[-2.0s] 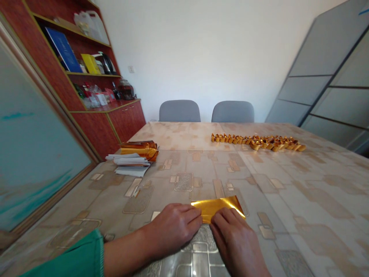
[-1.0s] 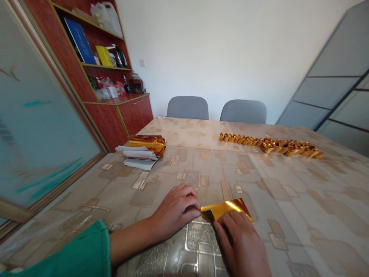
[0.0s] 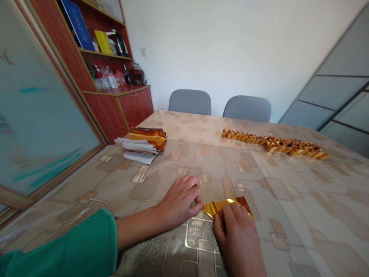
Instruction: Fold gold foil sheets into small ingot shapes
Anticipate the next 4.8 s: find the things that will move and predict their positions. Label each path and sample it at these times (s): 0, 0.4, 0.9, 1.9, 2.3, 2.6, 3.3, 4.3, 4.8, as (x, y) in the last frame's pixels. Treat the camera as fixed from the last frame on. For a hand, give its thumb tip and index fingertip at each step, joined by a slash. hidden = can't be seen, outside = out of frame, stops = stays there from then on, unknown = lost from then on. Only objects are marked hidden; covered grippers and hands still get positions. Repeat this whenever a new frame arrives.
gold foil sheet: (227, 207) (226, 206) (227, 205) (219, 213) (215, 229) (208, 223) (209, 220) (207, 199) (204, 205)
left hand: (199, 204)/(198, 203) (198, 203)/(197, 202) (213, 226)/(214, 222) (205, 232)/(219, 226) (207, 221)/(211, 221) (210, 212)/(212, 210) (205, 210)/(209, 209) (198, 216)/(197, 221) (193, 230)/(191, 221)
right hand: (222, 212)/(219, 223) (220, 213)/(219, 221) (223, 212)/(220, 218) (229, 214)/(216, 207) (217, 268)/(213, 240) (220, 230)/(210, 224) (224, 202)/(217, 196) (213, 234)/(204, 221) (208, 218)/(208, 223)

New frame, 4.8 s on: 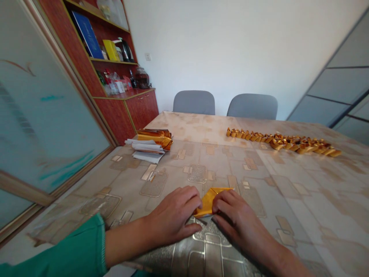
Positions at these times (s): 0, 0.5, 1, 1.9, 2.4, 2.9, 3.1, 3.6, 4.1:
left hand: (200, 225)/(198, 216) (193, 211)/(193, 213) (195, 210)/(193, 211) (193, 208)/(192, 209) (208, 215)/(205, 214) (207, 221)/(213, 215) (207, 221)/(214, 215) (202, 213)/(209, 212) (209, 202)/(214, 194)
right hand: (214, 213)/(214, 218) (213, 208)/(214, 216) (214, 207)/(215, 213) (214, 206)/(215, 212) (213, 207)/(215, 208) (225, 220)/(215, 218) (224, 227)/(211, 221) (237, 204)/(226, 192) (224, 200)/(217, 197)

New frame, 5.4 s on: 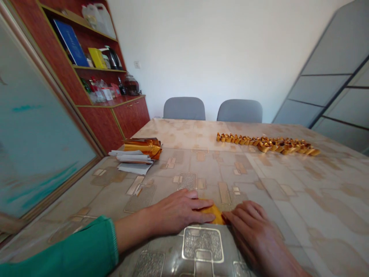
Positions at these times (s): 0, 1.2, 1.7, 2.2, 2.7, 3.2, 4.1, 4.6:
gold foil sheet: (213, 215) (207, 211) (204, 211) stops
left hand: (204, 220)/(214, 220) (196, 213)/(198, 214) (195, 219)/(197, 216) (187, 228)/(196, 216) (184, 234)/(199, 226) (183, 234)/(199, 225) (185, 234)/(200, 223) (184, 237)/(198, 218)
right hand: (230, 226)/(218, 220) (222, 219)/(219, 227) (223, 222)/(214, 219) (227, 222)/(209, 206) (222, 226)/(215, 227) (221, 226)/(216, 230) (222, 221)/(213, 210) (227, 224)/(218, 223)

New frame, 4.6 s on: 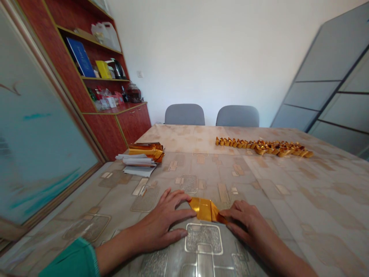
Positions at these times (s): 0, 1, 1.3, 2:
left hand: (186, 234)/(198, 217) (185, 237)/(195, 216) (187, 224)/(196, 216) (192, 205)/(191, 196)
right hand: (226, 222)/(218, 222) (227, 225)/(220, 231) (227, 222)/(219, 228) (217, 219)/(213, 204)

